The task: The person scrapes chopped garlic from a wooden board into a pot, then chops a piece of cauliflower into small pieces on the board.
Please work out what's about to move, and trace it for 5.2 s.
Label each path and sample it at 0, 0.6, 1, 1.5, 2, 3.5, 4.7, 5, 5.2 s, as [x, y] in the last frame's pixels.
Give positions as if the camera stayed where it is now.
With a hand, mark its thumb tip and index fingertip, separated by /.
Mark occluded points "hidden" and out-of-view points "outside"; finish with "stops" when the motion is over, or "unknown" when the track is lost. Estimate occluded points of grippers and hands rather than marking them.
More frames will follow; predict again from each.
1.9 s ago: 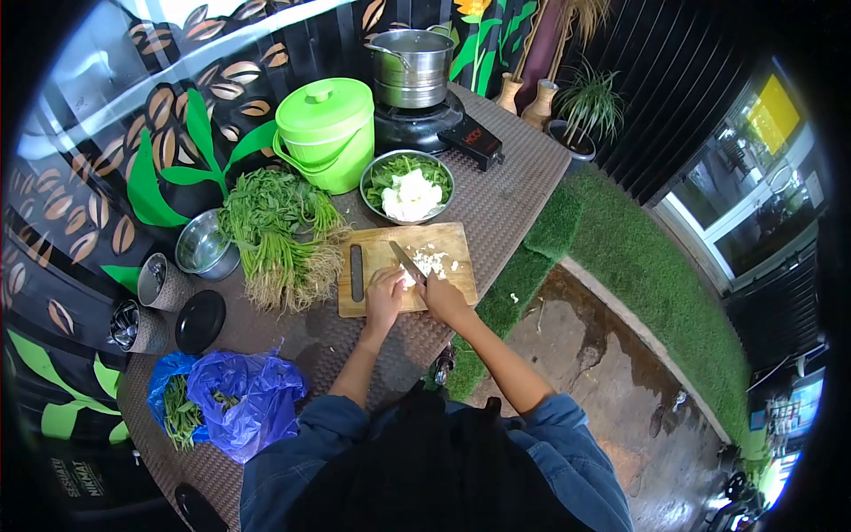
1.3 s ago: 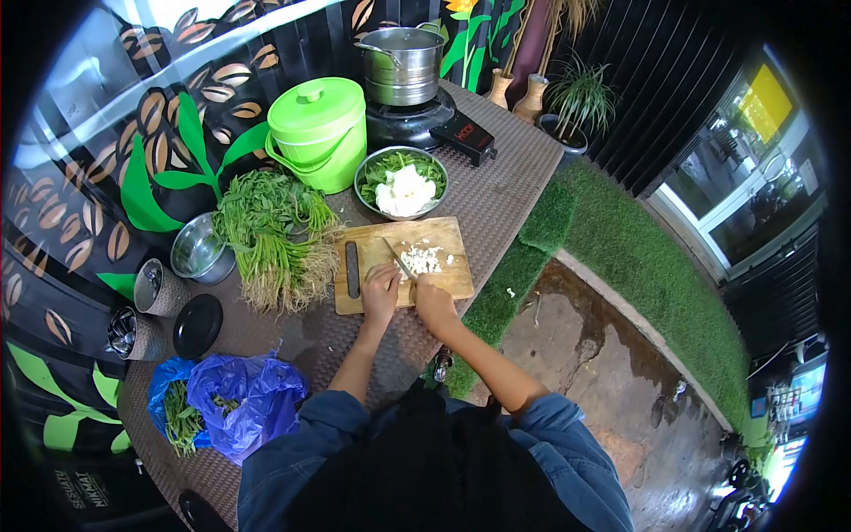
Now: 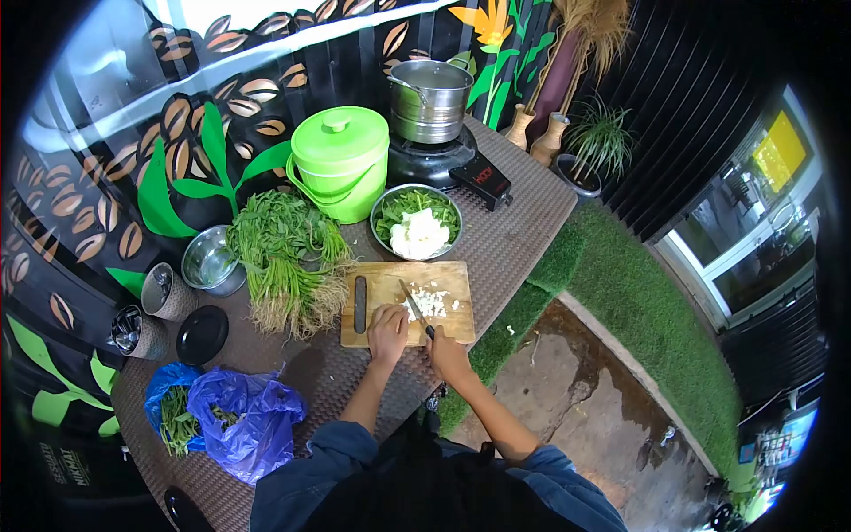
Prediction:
right hand: [428, 335]/[439, 334] [417, 323]/[429, 320] [418, 338]/[430, 335] [416, 331]/[426, 327] [423, 331]/[433, 328] [417, 341]/[427, 336] [411, 333]/[421, 328] stops

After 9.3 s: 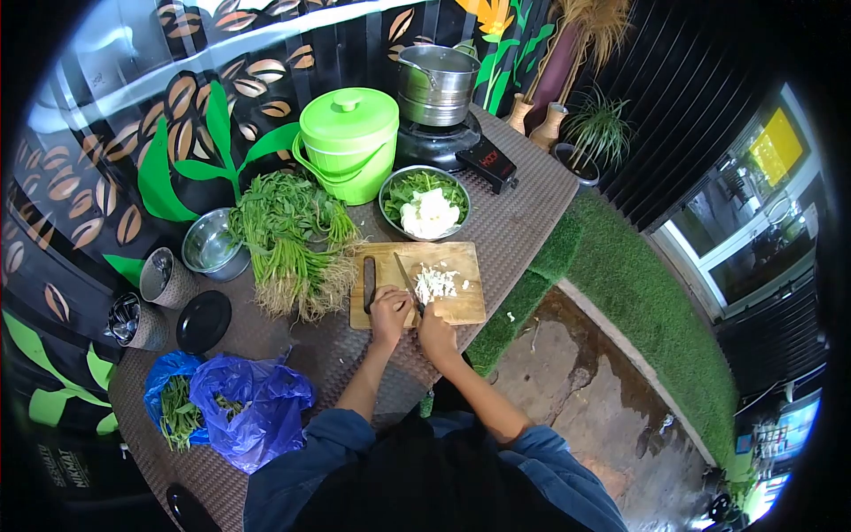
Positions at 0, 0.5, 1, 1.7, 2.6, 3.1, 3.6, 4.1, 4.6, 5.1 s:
black-handled kitchen knife: [410, 286] [410, 286] [416, 286] [442, 290] [450, 304] [490, 308] [472, 301] stops
white cauliflower piece: [408, 298] [408, 299] [411, 300] [439, 284] [439, 284] [439, 284] [457, 281] stops
left hand: [409, 296]/[408, 291] [409, 297]/[408, 293] [409, 297]/[408, 294] [413, 295]/[415, 285] [438, 275]/[406, 241] [424, 267]/[416, 266] [456, 283]/[457, 264] [450, 273]/[456, 271] [450, 297]/[460, 282] [450, 295]/[459, 283]
right hand: [421, 314]/[432, 311] [423, 314]/[432, 308] [423, 307]/[435, 305] [456, 317]/[467, 312] [474, 334]/[482, 322] [502, 325]/[510, 323] [479, 323]/[489, 325] [476, 319]/[484, 321] [481, 318]/[488, 322] [481, 323]/[489, 326]

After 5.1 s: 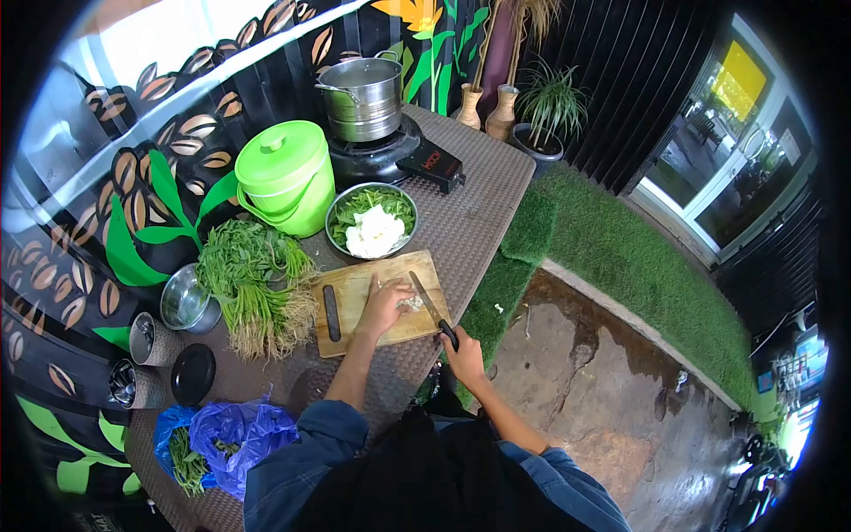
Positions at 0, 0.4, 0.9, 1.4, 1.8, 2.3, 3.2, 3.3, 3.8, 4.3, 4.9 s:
black-handled kitchen knife: [432, 309] [432, 309] [432, 308] [428, 307] [427, 305] [422, 305] [420, 297] [420, 299] stops
left hand: [409, 309]/[416, 295] [417, 304]/[417, 295] [421, 307]/[420, 301] [419, 307]/[420, 303] [417, 308]/[417, 305] [417, 306]/[414, 302] [413, 303]/[401, 303] [413, 304]/[401, 303] [411, 306]/[404, 302] stops
right hand: [444, 332]/[453, 332] [444, 334]/[453, 336] [443, 332]/[452, 333] [434, 332]/[448, 331] [433, 330]/[447, 328] [427, 330]/[440, 330] [428, 323]/[442, 321] [426, 327]/[440, 325] [424, 328]/[437, 327] [429, 328]/[442, 325] [421, 333]/[435, 331]

